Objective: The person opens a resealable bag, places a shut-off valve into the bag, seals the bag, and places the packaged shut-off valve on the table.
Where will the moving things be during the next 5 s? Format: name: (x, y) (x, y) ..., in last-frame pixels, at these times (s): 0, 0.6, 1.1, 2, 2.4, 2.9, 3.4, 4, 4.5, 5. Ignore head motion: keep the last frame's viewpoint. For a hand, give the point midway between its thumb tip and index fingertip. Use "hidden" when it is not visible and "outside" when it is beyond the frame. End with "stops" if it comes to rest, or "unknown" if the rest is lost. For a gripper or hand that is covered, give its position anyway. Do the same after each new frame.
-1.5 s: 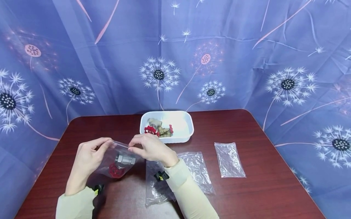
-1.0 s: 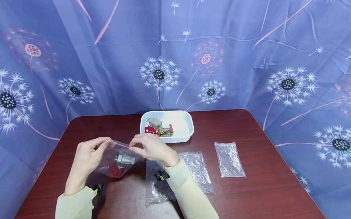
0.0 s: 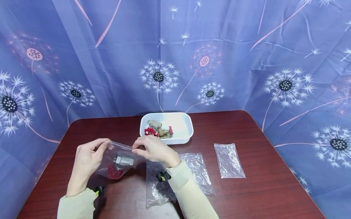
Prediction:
right hand: (134, 152) (137, 152) (139, 152) (141, 152) stops

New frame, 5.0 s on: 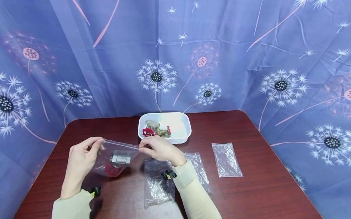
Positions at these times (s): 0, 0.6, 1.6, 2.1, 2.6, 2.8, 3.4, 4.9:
clear zip bag containing a silver valve with red handwheel: (114, 159) (114, 160) (100, 177) (93, 179) (91, 180) (92, 180) stops
left hand: (105, 140) (101, 142) (83, 154) (82, 156) (83, 157) (85, 157) (85, 157) (91, 147)
right hand: (141, 151) (139, 149) (121, 154) (116, 157) (115, 159) (116, 158) (115, 158) (144, 140)

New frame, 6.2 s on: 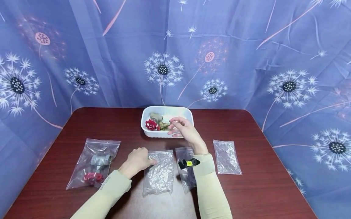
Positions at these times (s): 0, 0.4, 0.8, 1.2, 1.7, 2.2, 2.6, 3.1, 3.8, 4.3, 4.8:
medium clear zip bag: (159, 172) (152, 172) (153, 162) (151, 157) (149, 152) (146, 149) (145, 147) (146, 149) (145, 154) (146, 154) (143, 152)
left hand: (153, 163) (149, 162) (149, 153) (149, 143) (148, 135) (145, 134) (145, 133) (147, 138) (147, 145) (145, 146) (141, 145)
right hand: (172, 122) (173, 122) (171, 126) (166, 129) (162, 134) (157, 135) (157, 135) (156, 137) (153, 143) (159, 134) (166, 118)

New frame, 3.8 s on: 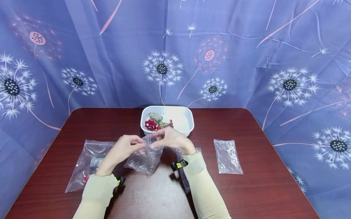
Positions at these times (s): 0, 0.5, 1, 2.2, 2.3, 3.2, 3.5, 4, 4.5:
brass shut-off valve with red handwheel: (165, 125) (165, 125) (165, 125) (165, 125) (164, 125) (166, 123) (167, 123) (173, 125) (175, 127)
left hand: (147, 146) (145, 147) (141, 146) (139, 147) stops
right hand: (153, 143) (159, 135) (166, 118) (164, 127) (164, 127) (165, 126) (168, 126) (172, 125) (174, 127)

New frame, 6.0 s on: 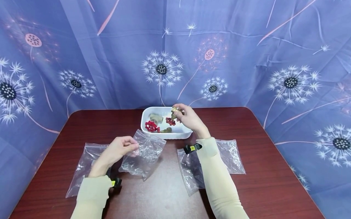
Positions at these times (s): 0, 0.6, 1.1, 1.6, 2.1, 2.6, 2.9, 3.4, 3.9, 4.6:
medium clear zip bag: (143, 155) (146, 155) (146, 155) (145, 153) (144, 155) (143, 155) (144, 153) (145, 150) (145, 147) (147, 146)
brass shut-off valve with red handwheel: (174, 116) (161, 122) (156, 126) (155, 129) (152, 134) (152, 134) (151, 136) (148, 140) (147, 146) (151, 145)
left hand: (140, 147) (143, 148) (144, 146) (143, 143) (144, 142) (146, 139) (146, 138) (146, 137) (145, 135) (145, 134)
right hand: (175, 110) (162, 118) (156, 122) (155, 125) (155, 127) (154, 128) (153, 130) (152, 134) (152, 138) (156, 134)

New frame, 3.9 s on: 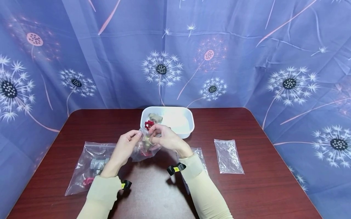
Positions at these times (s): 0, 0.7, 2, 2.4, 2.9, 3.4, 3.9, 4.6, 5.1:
medium clear zip bag: (144, 146) (147, 145) (147, 140) (147, 142) (148, 143) (149, 143) (148, 142) (148, 142) (153, 150)
brass shut-off valve with red handwheel: (146, 145) (150, 145) (150, 141) (148, 147) (151, 149) (150, 149) (150, 148) (148, 148) (157, 158)
right hand: (151, 138) (155, 133) (160, 137) (163, 132) (167, 132) (159, 137) (161, 137) (164, 138) (171, 144)

